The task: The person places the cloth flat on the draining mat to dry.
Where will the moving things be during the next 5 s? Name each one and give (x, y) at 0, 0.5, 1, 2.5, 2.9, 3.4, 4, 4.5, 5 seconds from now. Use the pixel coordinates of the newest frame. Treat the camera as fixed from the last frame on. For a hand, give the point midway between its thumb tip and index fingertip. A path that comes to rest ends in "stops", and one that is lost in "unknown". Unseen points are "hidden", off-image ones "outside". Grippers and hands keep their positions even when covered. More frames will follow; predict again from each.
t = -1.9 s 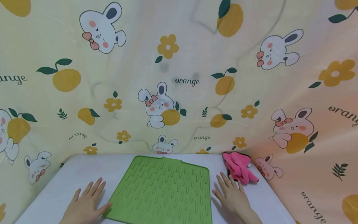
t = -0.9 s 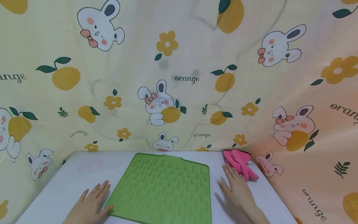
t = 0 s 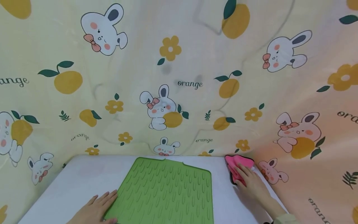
pink cloth with black trim: (238, 167) (237, 166) (237, 166) (227, 172) (215, 170) (198, 179) (179, 193) (177, 195) (175, 194)
right hand: (238, 173) (235, 175) (236, 174) (235, 155) (224, 153) (204, 161) (180, 177) (175, 186) (169, 196)

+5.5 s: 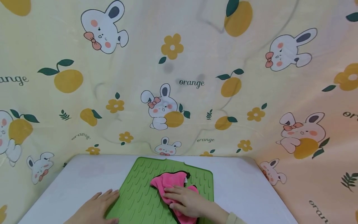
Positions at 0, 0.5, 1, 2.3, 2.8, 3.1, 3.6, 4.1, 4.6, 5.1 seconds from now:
left hand: (123, 207) (140, 189) (150, 179) (158, 180) (158, 177) (158, 172) (159, 167) (157, 171) (153, 176) (152, 172)
right hand: (169, 200) (177, 186) (191, 166) (187, 172) (190, 170) (193, 170) (197, 169) (201, 171) stops

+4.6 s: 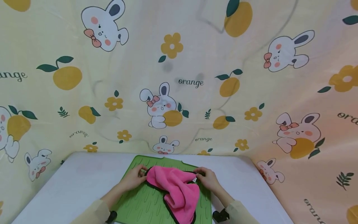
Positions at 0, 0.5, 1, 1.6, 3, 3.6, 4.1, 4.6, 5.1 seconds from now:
left hand: (151, 174) (150, 170) (150, 160) (152, 158) (154, 166) (156, 190) (164, 197) stops
right hand: (198, 173) (200, 171) (203, 169) (204, 168) (203, 175) (192, 199) (184, 215) (182, 221) (183, 219)

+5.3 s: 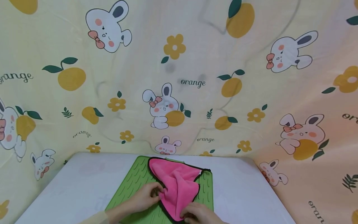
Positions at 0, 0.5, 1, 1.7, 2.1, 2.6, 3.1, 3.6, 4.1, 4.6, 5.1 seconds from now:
pink cloth with black trim: (177, 185) (175, 183) (177, 187) (176, 189) (175, 190) (175, 190) (174, 191) (171, 191) stops
left hand: (167, 195) (161, 192) (165, 212) (159, 198) (156, 199) (160, 201) (154, 196) (152, 197) (157, 208) (148, 202) (150, 209)
right hand: (185, 218) (190, 211) outside (195, 211) (199, 212) (198, 214) stops

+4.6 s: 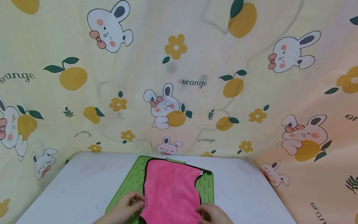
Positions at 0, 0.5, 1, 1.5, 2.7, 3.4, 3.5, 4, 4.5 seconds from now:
left hand: (149, 202) (151, 209) (152, 206) (145, 200) (135, 203) (134, 202) (134, 201) (139, 179) (144, 181)
right hand: (200, 217) (200, 217) (200, 217) (200, 217) (200, 204) (197, 204) (198, 202) (206, 177) (211, 173)

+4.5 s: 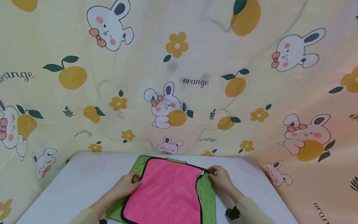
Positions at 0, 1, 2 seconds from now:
right hand: (212, 172) (214, 167) (200, 188)

